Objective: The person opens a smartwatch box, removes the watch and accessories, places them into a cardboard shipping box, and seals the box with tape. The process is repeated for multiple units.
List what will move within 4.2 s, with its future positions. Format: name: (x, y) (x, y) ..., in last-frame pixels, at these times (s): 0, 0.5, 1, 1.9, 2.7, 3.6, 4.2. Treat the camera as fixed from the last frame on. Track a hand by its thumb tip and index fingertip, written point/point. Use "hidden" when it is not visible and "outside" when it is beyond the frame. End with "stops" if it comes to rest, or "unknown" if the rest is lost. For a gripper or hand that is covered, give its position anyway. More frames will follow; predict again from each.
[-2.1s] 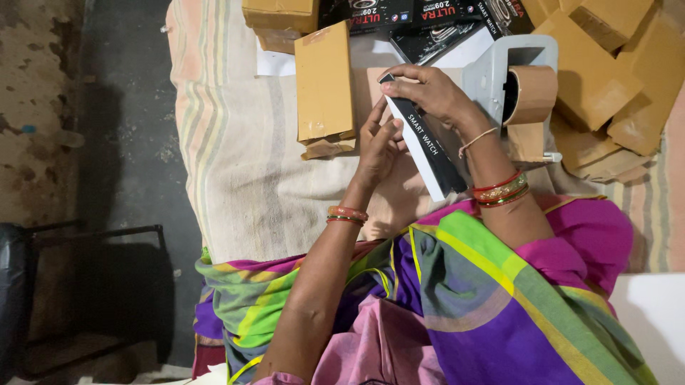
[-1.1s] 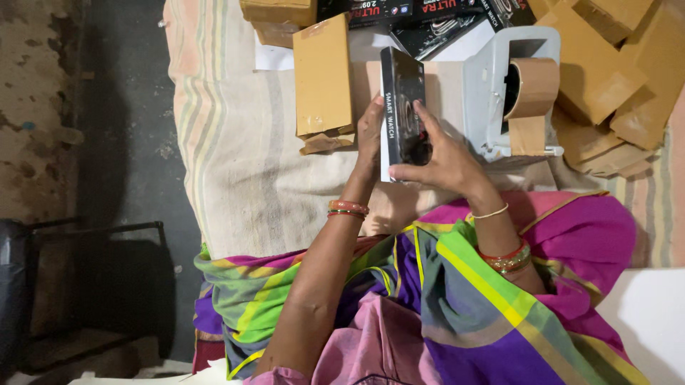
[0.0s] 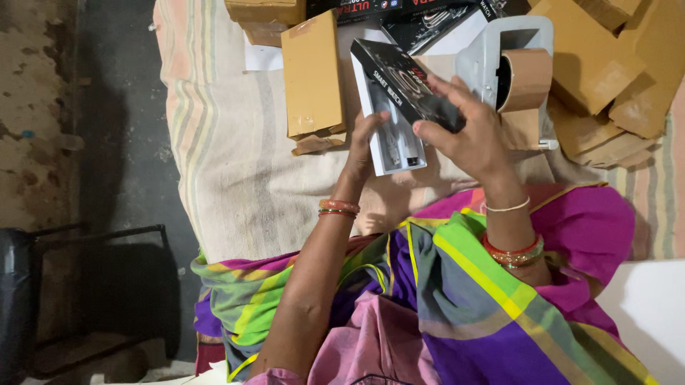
black smartwatch box lid: (408, 86) (409, 118) (418, 89) (458, 85) (447, 60) (463, 54) (448, 56)
white smartwatch box tray: (387, 120) (381, 156) (395, 134) (442, 134) (407, 120) (418, 116) (418, 116)
black watch strap: hidden hidden (398, 167) hidden hidden (450, 122) (450, 122)
white charging cable: hidden hidden hidden (425, 132) (425, 132) (352, 128) (305, 125)
white paper leaflet with QR codes: hidden hidden (400, 134) hidden (412, 129) (382, 107) (314, 88)
left hand: (382, 117)/(391, 109) (380, 120)/(391, 117) (374, 114)/(394, 118) (397, 160)/(386, 127) (392, 143)/(372, 130) (364, 124)/(355, 121) (318, 117)/(310, 128)
right hand: (418, 132)/(432, 80) (408, 202)/(401, 99) (441, 119)/(444, 87) (485, 81)/(489, 67) (464, 74)/(470, 67) (468, 63)/(477, 64) (466, 78)/(472, 68)

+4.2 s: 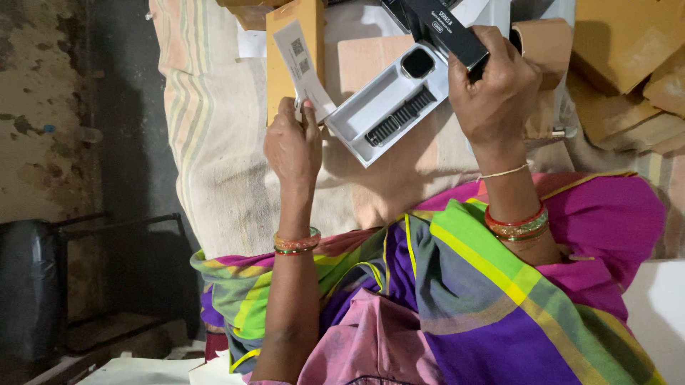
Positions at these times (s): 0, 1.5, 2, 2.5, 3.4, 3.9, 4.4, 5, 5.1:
black smartwatch box lid: (444, 28) (430, 33) (428, 35) (444, 32) (445, 58) (431, 70) (426, 54) (409, 56) (428, 44)
white smartwatch box tray: (391, 102) (391, 102) (391, 102) (391, 102) (356, 78) (362, 86) (378, 109) stops
smartwatch body: (417, 63) (418, 61) (417, 60) (416, 60) hidden hidden (418, 210) hidden hidden
black watch strap: (400, 117) (400, 117) (400, 117) (400, 117) (386, 89) (386, 102) (391, 129) stops
white charging cable: (299, 109) (321, 139) stops
white paper leaflet with QR codes: (303, 70) (332, 118) stops
left hand: (309, 101)/(302, 113) (416, 76)/(405, 67) (427, 67)/(420, 67) (409, 79)/(422, 54) (383, 89)/(365, 70) (372, 77)/(374, 66) (381, 84)/(378, 71) (430, 216)/(439, 198) (425, 213)/(430, 194)
right hand: (466, 53)/(472, 40) (457, 56)/(462, 41) (452, 60)/(460, 42) (465, 57)/(468, 41) (453, 80)/(467, 42) (439, 74)/(449, 45) (452, 64)/(453, 35) (443, 77)/(443, 59) (456, 63)/(456, 48)

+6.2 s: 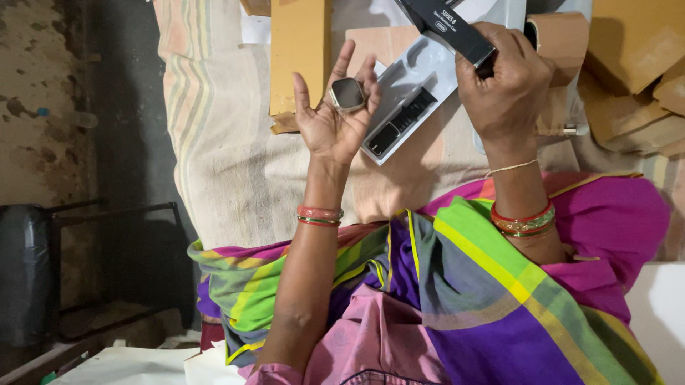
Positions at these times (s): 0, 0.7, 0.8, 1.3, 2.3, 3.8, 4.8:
black smartwatch box lid: (447, 27) (448, 28) (448, 29) (447, 29) (466, 30) (455, 39) (465, 41)
smartwatch body: (347, 94) (356, 97) (355, 103) (371, 101) (430, 52) stops
black watch strap: (401, 122) (401, 122) (401, 122) (401, 122) (401, 122) (390, 111) (345, 69)
left hand: (293, 75)/(351, 47) (291, 77)/(371, 51) (315, 71)/(378, 63) (359, 82)/(370, 83) (423, 48)/(417, 55) (368, 132)/(359, 122) (316, 111)/(321, 109)

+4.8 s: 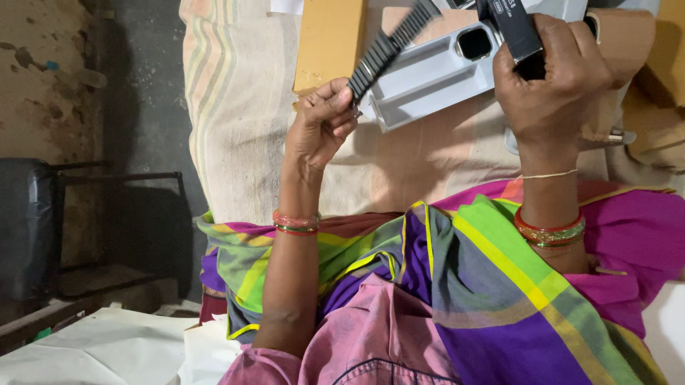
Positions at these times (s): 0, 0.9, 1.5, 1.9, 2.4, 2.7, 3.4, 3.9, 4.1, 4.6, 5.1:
black smartwatch box lid: (514, 30) (516, 31) (540, 27) (539, 25) (532, 23) (538, 24) (534, 26) (535, 26) (531, 26) (536, 25) (538, 26)
black watch strap: (391, 47) (429, 98) (448, 99) stops
white charging cable: (357, 119) (357, 119) (357, 119) (357, 119) (360, 119) (361, 118) (363, 117) (346, 78) (412, 71) (424, 72) (424, 72)
white paper leaflet with QR codes: (406, 54) (406, 54) (366, 106) (350, 97) (438, 70) (440, 85) (462, 125) (462, 125) (462, 125) (474, 117) (481, 148)
left hand: (345, 92)/(350, 91) (394, 112)/(378, 92) (372, 113)/(360, 88) (341, 100)/(331, 101) (403, 68)/(391, 68) (414, 83)/(398, 83) (369, 126)/(347, 127) (332, 114)/(327, 110) (387, 87)/(385, 80) (445, 152)/(448, 114) (442, 145)/(446, 142)
right hand: (527, 51)/(531, 27) (528, 52)/(533, 24) (556, 36)/(571, 6) (549, 37)/(561, 8) (545, 36)/(555, 15) (546, 42)/(560, 3) (543, 44)/(556, 15) (542, 42)/(557, 3) (539, 41)/(556, 8) (541, 43)/(559, 6) (544, 42)/(563, 5)

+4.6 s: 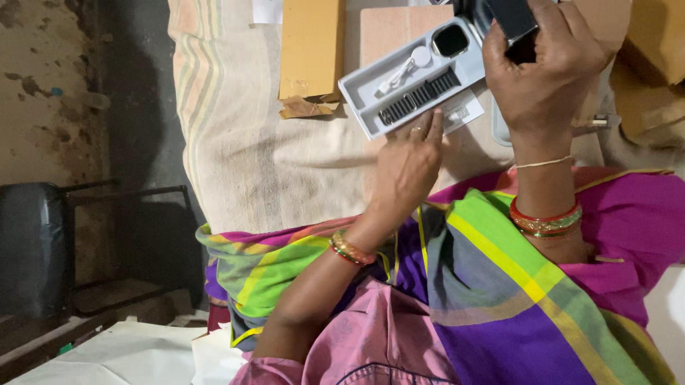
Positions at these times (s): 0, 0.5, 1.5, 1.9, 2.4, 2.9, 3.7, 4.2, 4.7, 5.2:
black smartwatch box lid: (503, 21) (505, 23) (430, 39) (422, 64) (410, 67) (416, 67) (414, 73) (433, 101) (498, 56) (500, 62)
white smartwatch box tray: (413, 78) (413, 78) (403, 98) (363, 104) hidden hidden hidden hidden hidden hidden
white paper leaflet with QR codes: (455, 114) (462, 145) (403, 96) hidden hidden hidden hidden hidden hidden hidden
brown cardboard shipping box: (311, 48) (311, 48) (311, 48) (311, 48) (311, 48) (311, 48) (311, 48) (311, 48) (311, 48) (341, 45)
left hand: (431, 150)/(430, 113) (424, 144)/(429, 142) (361, 112)/(334, 100) (354, 107)/(337, 88) (367, 105)/(344, 91) (373, 110)/(357, 91) (376, 111)/(343, 85) (399, 103)/(358, 40) (287, 69)/(257, 68) (360, 93)/(298, 66)
right hand: (510, 38)/(523, 2) (513, 37)/(527, 0) (446, 70)/(462, 44) (386, 115)/(402, 77) (399, 140)/(400, 59) (416, 131)/(440, 19) (425, 80)/(463, 16) (428, 95)/(462, 34) (545, 7)/outside (547, 43)/outside

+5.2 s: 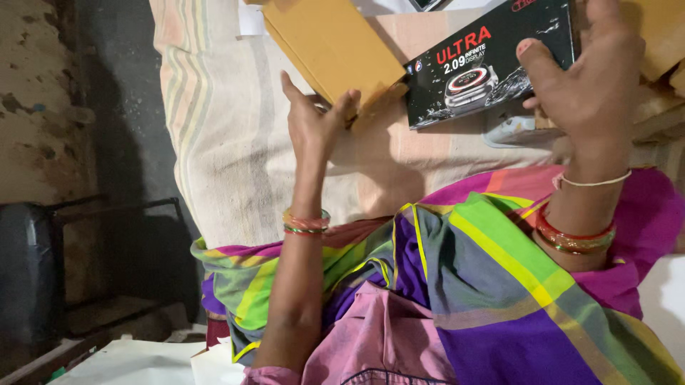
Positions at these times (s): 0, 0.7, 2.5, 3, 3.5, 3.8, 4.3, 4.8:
black smartwatch box lid: (490, 64) (504, 51) outside (666, 18) (628, 16) (600, 13) outside outside
brown cardboard shipping box: (334, 51) (333, 41) (433, 55) (431, 43) (427, 64) (440, 72) (435, 85) (424, 88)
left hand: (354, 98)/(291, 73) (397, 99)/(369, 41) outside outside outside (412, 10)/outside (403, 11)/outside (385, 10)/outside
right hand: (534, 45)/outside (588, 34)/outside outside unknown

